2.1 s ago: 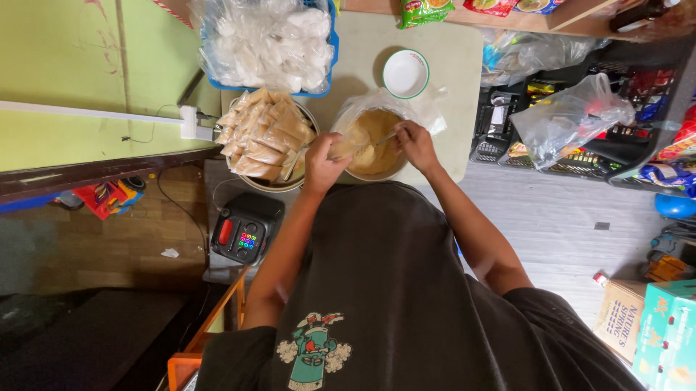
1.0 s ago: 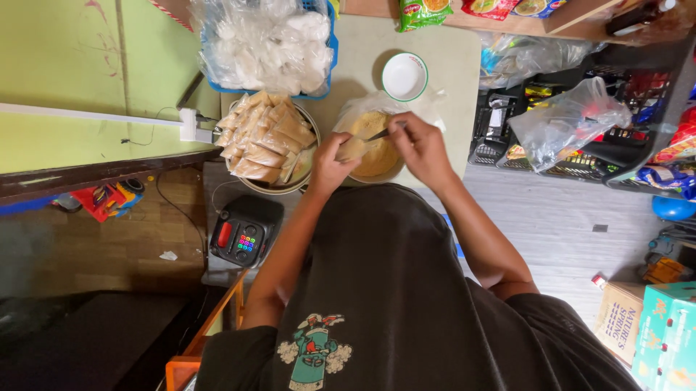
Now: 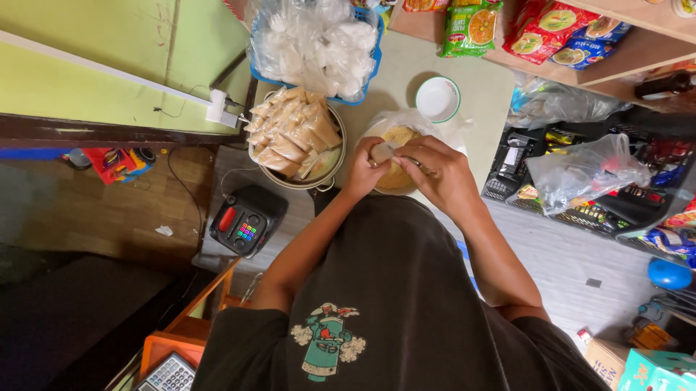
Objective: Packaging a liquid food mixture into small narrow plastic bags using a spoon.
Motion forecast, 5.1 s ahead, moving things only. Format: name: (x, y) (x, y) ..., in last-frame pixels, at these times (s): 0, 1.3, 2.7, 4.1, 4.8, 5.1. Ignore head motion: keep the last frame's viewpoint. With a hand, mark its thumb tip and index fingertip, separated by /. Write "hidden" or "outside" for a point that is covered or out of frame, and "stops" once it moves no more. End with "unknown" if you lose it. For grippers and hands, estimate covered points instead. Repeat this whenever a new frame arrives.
metal spoon: (405, 159) (405, 142) (461, 145) (437, 138) (403, 164) (402, 162)
narrow clear plastic bag: (382, 153) (357, 145) (376, 152) stops
left hand: (389, 161)/(382, 142) (354, 154)/(347, 137) (361, 157)/(357, 142) stops
right hand: (398, 161)/(398, 151) (401, 135)/(402, 132) (501, 135)/(489, 138) (457, 136)/(451, 134) (403, 158)/(405, 160) (412, 153)/(410, 156)

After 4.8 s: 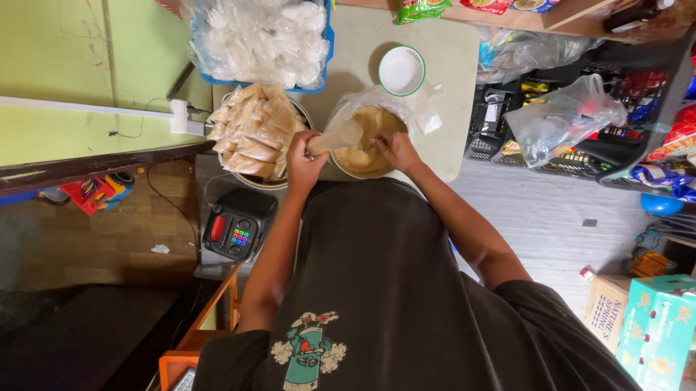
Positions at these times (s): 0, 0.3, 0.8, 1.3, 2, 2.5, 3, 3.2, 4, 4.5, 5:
metal spoon: (373, 147) (371, 144) (408, 118) (375, 132) (406, 99) (368, 142) (398, 127) (418, 116) (414, 108) (382, 149) hidden
narrow clear plastic bag: (333, 138) (337, 141) (338, 140) (341, 141) (323, 127) (322, 134) (332, 138) (338, 138) (338, 137) (354, 133) (364, 126)
left hand: (327, 149)/(318, 134) (329, 149)/(320, 135) (329, 149)/(321, 134) (331, 152)/(324, 135) (317, 145)/(305, 131) (316, 150)/(306, 135) (324, 149)/(314, 136) (327, 149)/(319, 134) (329, 150)/(321, 135) (344, 150)/(333, 135) (365, 148)/(347, 123)
right hand: (372, 140)/(375, 142) (379, 134)/(378, 137) (438, 101)/(431, 103) (387, 130)/(385, 126) (439, 91)/(433, 91) (366, 137)/(367, 137) (418, 114)/(411, 116) (451, 99)/(444, 102) (438, 104)/(438, 98) (382, 147)/(389, 128) (373, 128)/(369, 127)

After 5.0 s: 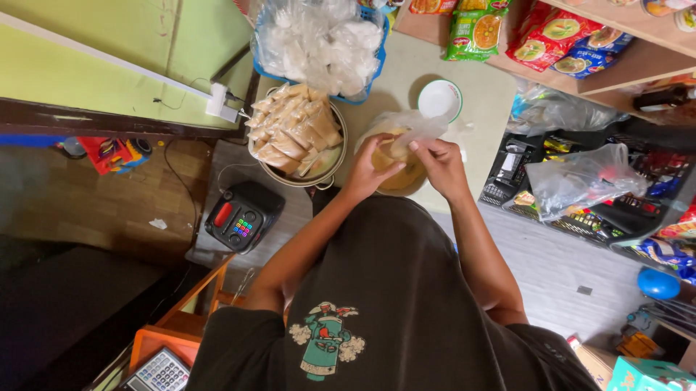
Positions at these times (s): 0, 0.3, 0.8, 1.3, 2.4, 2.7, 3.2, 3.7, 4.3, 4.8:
narrow clear plastic bag: (405, 142) (413, 143) (409, 145) (408, 162) (403, 142) (408, 146) (410, 153) (408, 159) (364, 152) (313, 129)
left hand: (401, 162)/(390, 136) (410, 156)/(404, 138) (403, 149)/(403, 145) (402, 155)/(407, 153) (408, 159)/(398, 127) (409, 160)/(401, 129) (402, 163)/(406, 136) (400, 173)/(401, 139) (353, 160)/(349, 146) (303, 147)/(300, 137)
right hand: (414, 146)/(409, 144) (418, 144)/(410, 138) (410, 151)/(407, 139) (426, 153)/(421, 153) (410, 169)/(414, 136) (425, 164)/(429, 139) (426, 169)/(455, 112) (423, 165)/(428, 145) (410, 154)/(412, 143) (425, 157)/(425, 151)

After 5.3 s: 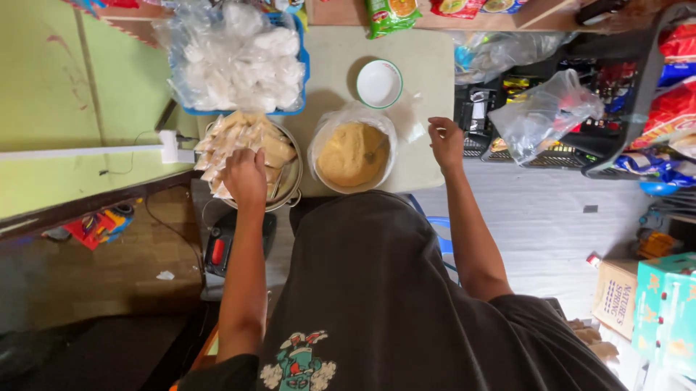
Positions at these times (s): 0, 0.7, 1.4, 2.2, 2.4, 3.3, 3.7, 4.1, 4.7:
narrow clear plastic bag: hidden hidden (424, 94) (436, 95) (451, 91) (376, 153) (375, 156) (364, 161) (356, 166)
left hand: (263, 151)/(253, 156) (346, 123)/(338, 120) (376, 101)/(376, 84) (378, 98)/(369, 88) (395, 94)/(387, 71) (378, 162)/(378, 149) (356, 172)/(349, 165) (338, 184)/(334, 166) (368, 178)/(349, 150)
right hand: (430, 125)/(430, 120) (424, 115)/(428, 118) (429, 90)/(432, 103) (452, 95)/(457, 101) (470, 97)/(473, 104) (393, 164)/(397, 145) (402, 152)/(407, 147) (401, 148)/(401, 146) (367, 155)/(367, 149)

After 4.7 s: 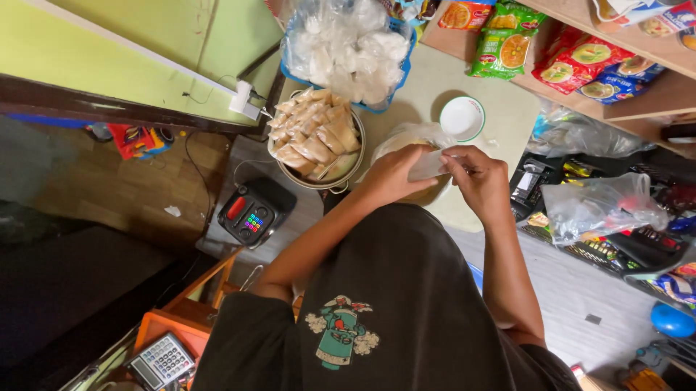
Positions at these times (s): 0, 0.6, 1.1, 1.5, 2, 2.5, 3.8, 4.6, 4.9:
metal spoon: (429, 170) (429, 170) (429, 170) (426, 174) (427, 159) (435, 158) (423, 169) (442, 159) (421, 165)
narrow clear plastic bag: (428, 165) (421, 163) (414, 159) (403, 155) (394, 153) (394, 152) (389, 161) (395, 162) (397, 163)
left hand: (434, 181)/(428, 149) (415, 177)/(415, 156) (401, 169)/(401, 151) (391, 167)/(389, 148) (386, 166)/(382, 149) (386, 166)/(383, 149) (381, 166)/(380, 153) (389, 168)/(390, 154) (396, 170)/(396, 154)
right hand: (445, 159)/(446, 154) (434, 185)/(444, 156) (462, 155)/(463, 150) (439, 174)/(439, 168) (433, 166)/(433, 161) (444, 169)/(443, 151) (439, 158)/(434, 163) (474, 149)/(464, 156) (434, 170)/(433, 165)

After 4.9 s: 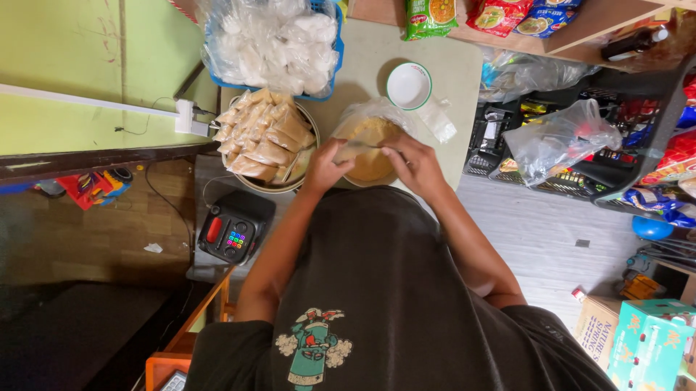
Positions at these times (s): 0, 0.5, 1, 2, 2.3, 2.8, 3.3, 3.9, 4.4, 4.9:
metal spoon: (373, 148) (405, 126) (371, 148) (417, 127) (401, 132) (371, 148) (375, 149) (379, 152) (391, 150) (420, 138)
left hand: (351, 158)/(346, 142) (347, 156)/(343, 142) (343, 158)/(337, 145) (348, 160)/(344, 146) (348, 159)/(343, 146) (352, 159)/(344, 142) (357, 158)/(351, 145) (356, 161)/(351, 145) (347, 154)/(336, 139) (333, 149)/(323, 136)
right hand: (383, 152)/(381, 147) (429, 117)/(422, 120) (372, 141)/(373, 146) (448, 108)/(437, 118) (424, 115)/(415, 125) (382, 151)/(382, 145) (378, 151)/(375, 144) (379, 152)/(379, 144) (397, 157)/(396, 147) (459, 130)/(450, 133)

